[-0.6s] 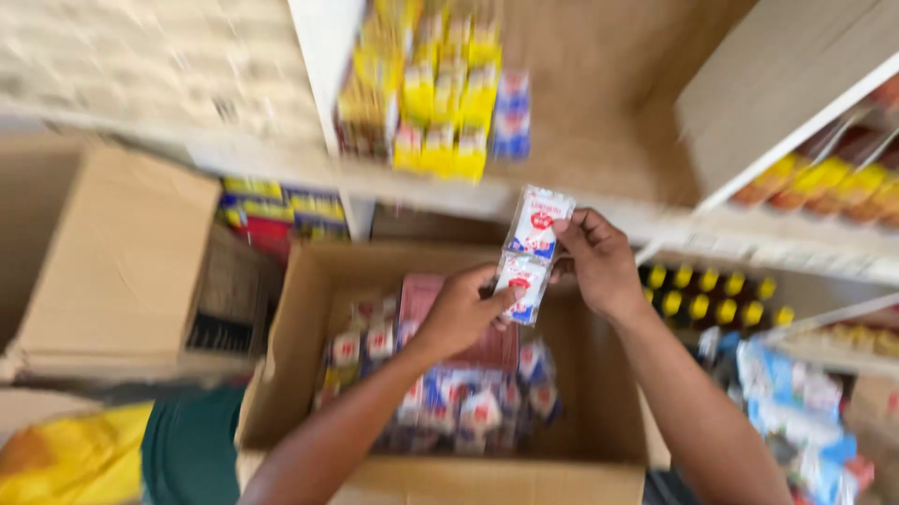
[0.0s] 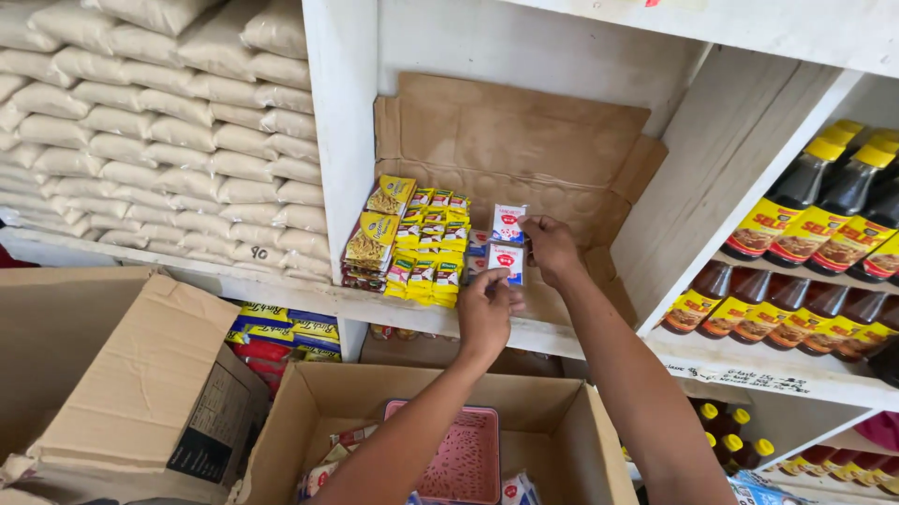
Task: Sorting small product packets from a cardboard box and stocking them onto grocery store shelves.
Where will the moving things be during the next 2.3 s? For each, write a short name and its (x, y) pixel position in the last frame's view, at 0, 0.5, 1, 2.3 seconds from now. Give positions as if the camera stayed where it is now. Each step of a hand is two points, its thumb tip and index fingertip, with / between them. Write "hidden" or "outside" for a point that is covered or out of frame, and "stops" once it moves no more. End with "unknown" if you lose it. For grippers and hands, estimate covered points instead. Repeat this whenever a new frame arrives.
white, red and blue sachet strip: (507, 244) (486, 258) (482, 259) (482, 265)
left hand: (507, 282)/(511, 276) (505, 291)/(493, 270) (522, 310)/(515, 282) (528, 318)/(507, 298)
right hand: (521, 220)/(516, 225) (497, 235)/(497, 236) (494, 238)/(499, 241) (504, 258)/(504, 275)

